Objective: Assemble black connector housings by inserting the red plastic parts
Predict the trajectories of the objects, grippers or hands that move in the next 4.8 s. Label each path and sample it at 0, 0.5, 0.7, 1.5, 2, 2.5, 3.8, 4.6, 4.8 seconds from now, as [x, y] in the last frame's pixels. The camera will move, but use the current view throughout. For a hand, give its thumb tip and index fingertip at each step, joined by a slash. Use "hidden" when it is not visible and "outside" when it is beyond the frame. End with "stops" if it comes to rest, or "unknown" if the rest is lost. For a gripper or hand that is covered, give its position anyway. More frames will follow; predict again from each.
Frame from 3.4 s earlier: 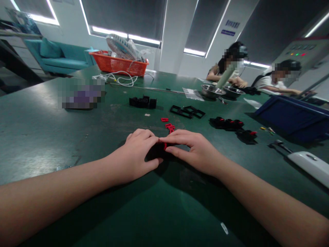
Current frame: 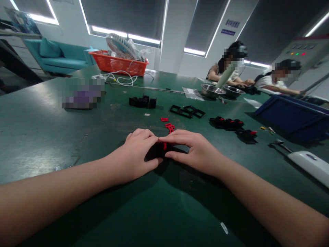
black connector housing with base: [159, 150] [159, 149] [159, 149] [195, 131] [229, 132] [236, 135] stops
red plastic insert: [165, 145] [165, 145] [165, 145] [199, 125] hidden hidden hidden hidden hidden
right hand: [167, 154]/[155, 141] [166, 154]/[155, 142] [167, 154]/[156, 142] [197, 132]/[192, 125] [227, 129]/[230, 133] [234, 132]/[238, 135] [235, 132]/[240, 134] [182, 142]/[183, 144] [172, 160]/[172, 162]

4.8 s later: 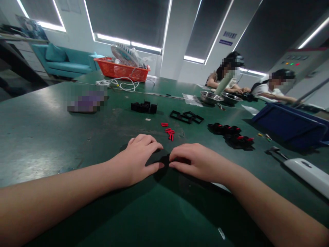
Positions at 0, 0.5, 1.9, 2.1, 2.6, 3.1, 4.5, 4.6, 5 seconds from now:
black rectangular plastic frame: [165, 161] [158, 156] hidden hidden [160, 156] [153, 157] [151, 149] [151, 151] [152, 153]
black connector block: [147, 104] [147, 104] [145, 88] [152, 93] [171, 144] [163, 151] [166, 146] [165, 148] [165, 150]
left hand: [160, 163]/[162, 152] [160, 163]/[162, 153] [162, 163]/[163, 149] [161, 162]/[162, 150] [161, 155]/[162, 140] [163, 159]/[167, 147] [158, 150]/[163, 142] [157, 153]/[162, 142] [158, 155]/[160, 148]
right hand: [171, 165]/[171, 166] [166, 156]/[169, 159] [145, 85]/[146, 88] [154, 87]/[151, 95] [172, 137]/[171, 143] [167, 146]/[164, 150] [169, 154]/[166, 143] [168, 154]/[165, 145] [167, 156]/[165, 150]

